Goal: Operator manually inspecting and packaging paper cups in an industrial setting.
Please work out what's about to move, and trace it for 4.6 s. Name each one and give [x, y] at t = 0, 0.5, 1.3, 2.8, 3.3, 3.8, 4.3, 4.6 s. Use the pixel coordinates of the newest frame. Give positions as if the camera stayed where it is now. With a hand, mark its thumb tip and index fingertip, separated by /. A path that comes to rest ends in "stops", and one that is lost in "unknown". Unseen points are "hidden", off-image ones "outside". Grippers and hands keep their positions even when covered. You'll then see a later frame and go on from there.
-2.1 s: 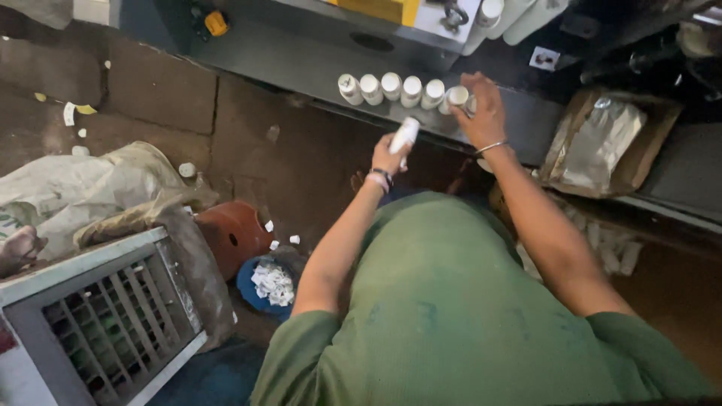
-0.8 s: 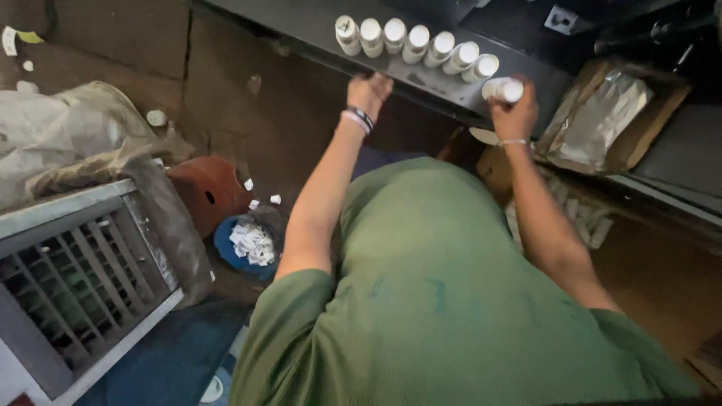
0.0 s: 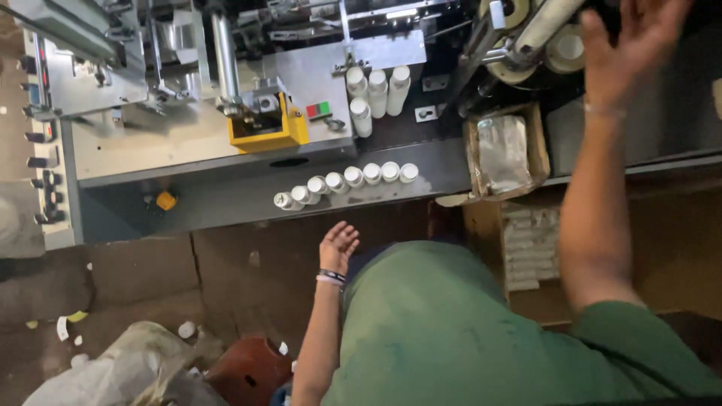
short white paper cup stack: [406, 175] [406, 175] [406, 175] [429, 169] [418, 166] [418, 166] [418, 166] [383, 190]
white printed paper cup stack: hidden hidden [476, 151] [405, 226] [406, 220] [450, 129] [409, 121] [409, 121]
left hand: [343, 233]/[342, 223] [332, 219]/[327, 196] [416, 232]/[431, 217] [415, 240]/[401, 224] [413, 237]/[398, 217] [380, 216]/[402, 206] [345, 257]/[367, 251] [375, 225]/[357, 214]

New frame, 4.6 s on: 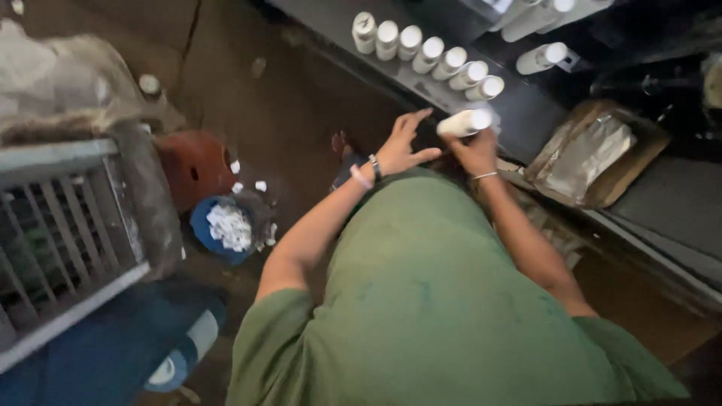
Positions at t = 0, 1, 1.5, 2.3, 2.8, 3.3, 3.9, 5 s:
short white paper cup stack: [465, 123] [362, 16] [446, 152] [494, 137] [494, 137] [494, 137] [494, 137] [464, 158]
clear plastic sleeve: hidden hidden hidden [597, 170] [559, 189] [521, 232] [478, 224] [476, 163]
left hand: [433, 147]/[426, 121] [357, 30]/outside [426, 149]/[437, 120] [449, 180]/[441, 182] [531, 189]/[537, 173] [508, 216]/[505, 217] [494, 197]/[475, 210] [472, 156]/[473, 157]
right hand: [447, 133]/[464, 115] [443, 216]/[445, 214] [434, 155]/[463, 135] [589, 177]/[599, 174] [568, 185]/[572, 180] [590, 214]/[601, 207] [523, 205]/[501, 213] [473, 150]/[474, 152]

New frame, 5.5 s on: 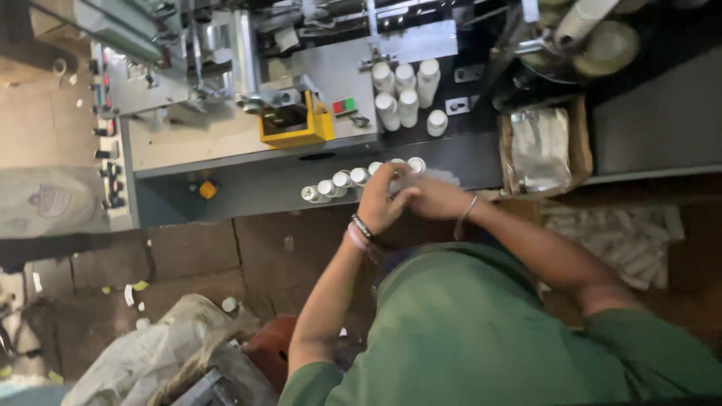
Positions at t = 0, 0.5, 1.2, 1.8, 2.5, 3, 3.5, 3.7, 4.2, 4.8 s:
short white paper cup stack: [490, 187] [601, 192] hidden hidden hidden hidden hidden hidden hidden hidden
short white paper cup stack: [415, 167] [415, 167] [415, 167] [415, 167] [415, 167] [415, 167] [415, 167] [415, 167] [415, 167] [400, 211]
clear plastic sleeve: [404, 184] [601, 192] hidden hidden hidden hidden hidden hidden hidden hidden
clear plastic sleeve: hidden hidden [575, 105] [422, 176] [383, 222] [415, 224] [420, 240] [421, 237] [416, 164] [401, 211]
left hand: [415, 185]/[406, 170] [480, 216]/[488, 184] [433, 222]/[430, 219] [420, 199]/[428, 197] [386, 232]/[358, 214] [386, 209]/[394, 200] [413, 229]/[412, 231] [398, 215]/[407, 231] [404, 168]/[409, 166] [400, 180]/[402, 181]
right hand: [406, 196]/[401, 194] [525, 188]/[525, 182] [564, 114]/[569, 122] [417, 158]/[422, 137] [388, 204]/[385, 199] [407, 193]/[407, 191] [425, 217]/[431, 225] [426, 207]/[430, 230] [413, 141]/[411, 145] [423, 188]/[416, 187]

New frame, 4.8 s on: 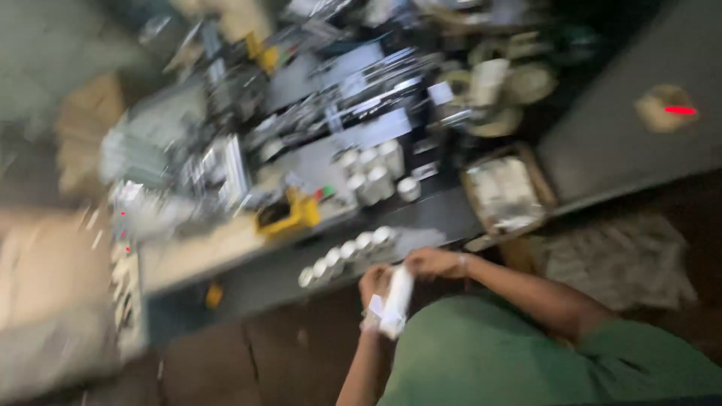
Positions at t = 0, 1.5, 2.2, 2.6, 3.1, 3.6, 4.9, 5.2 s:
short white paper cup stack: [382, 238] [382, 238] [382, 238] [382, 238] [382, 238] [382, 238] [431, 275] [413, 302]
clear plastic sleeve: hidden hidden [532, 192] [438, 263] [419, 273] [401, 298] [433, 272] [415, 297]
left hand: [391, 272]/[393, 272] [453, 298]/[451, 299] [443, 292]/[439, 286] [437, 265]/[434, 257] [426, 287]/[415, 274] [373, 292]/[381, 289] [418, 263]/[423, 262] [401, 263]/[398, 259]
right hand: [410, 276]/[405, 276] [518, 192]/[527, 190] [533, 190]/[531, 191] [434, 248]/[441, 240] [416, 260]/[412, 259] [395, 274]/[398, 278] [428, 254]/[428, 252] [419, 274]/[418, 272]

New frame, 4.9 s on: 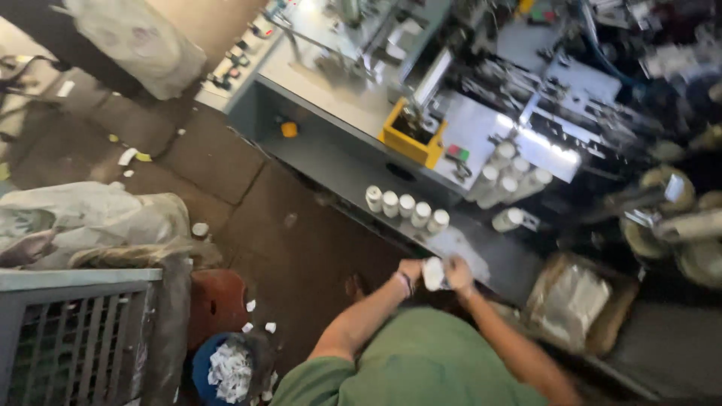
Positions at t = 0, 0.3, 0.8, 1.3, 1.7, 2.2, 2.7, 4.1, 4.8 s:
short white paper cup stack: [433, 274] [420, 278] [418, 272] [510, 347] hidden hidden hidden hidden hidden
white printed paper cup stack: [508, 220] [508, 220] [508, 220] [508, 220] [508, 220] [508, 220] [508, 220] [418, 248] [420, 240]
clear plastic sleeve: [435, 274] [422, 277] [454, 259] [512, 348] hidden hidden hidden hidden hidden
white paper cup stack: [688, 226] [688, 226] [688, 226] [688, 226] outside [432, 215] [501, 239] [486, 230] [462, 211]
left hand: [436, 257]/[439, 260] [440, 246]/[442, 241] [460, 276]/[470, 259] [465, 302]/[511, 284] [443, 275]/[450, 264] [402, 206]/[414, 203] [452, 261]/[449, 295] [425, 250]/[424, 237] [425, 255]/[422, 234]
right hand: [446, 259]/[448, 258] [450, 269]/[448, 266] [463, 270]/[457, 266] [517, 322]/[521, 317] [700, 198]/outside [448, 237]/[463, 206] [484, 246]/[496, 233] [475, 227]/[492, 217] [461, 219]/[475, 212]

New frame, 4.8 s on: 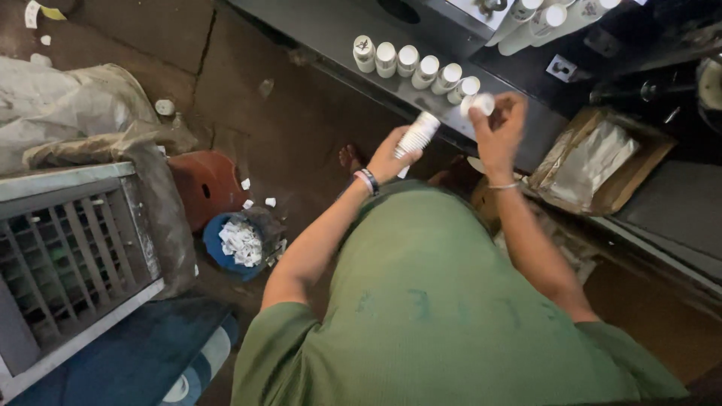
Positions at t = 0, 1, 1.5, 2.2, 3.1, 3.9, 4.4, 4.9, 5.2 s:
tall white printed paper cup stack: hidden outside [618, 31] [653, 156] [567, 182] [536, 132] [550, 154] stops
short white paper cup stack: hidden hidden hidden [512, 167] [573, 148] stops
small printed paper cup stack: hidden hidden hidden hidden hidden hidden [416, 157] [459, 139] [489, 174]
left hand: [421, 161]/[418, 134] [419, 106]/[448, 117] [433, 128]/[447, 126] [466, 177]/[479, 141] [472, 165]/[488, 141] [453, 140]/[484, 97] [419, 167]/[420, 149] [446, 154]/[452, 118] [449, 151]/[490, 153]
right hand: [467, 113]/[486, 102] [547, 15]/outside [520, 109]/[552, 65] [565, 147]/[614, 136] [503, 185]/[537, 151] [501, 134]/[517, 116] [720, 153]/outside [718, 95]/outside [472, 187]/[483, 153]

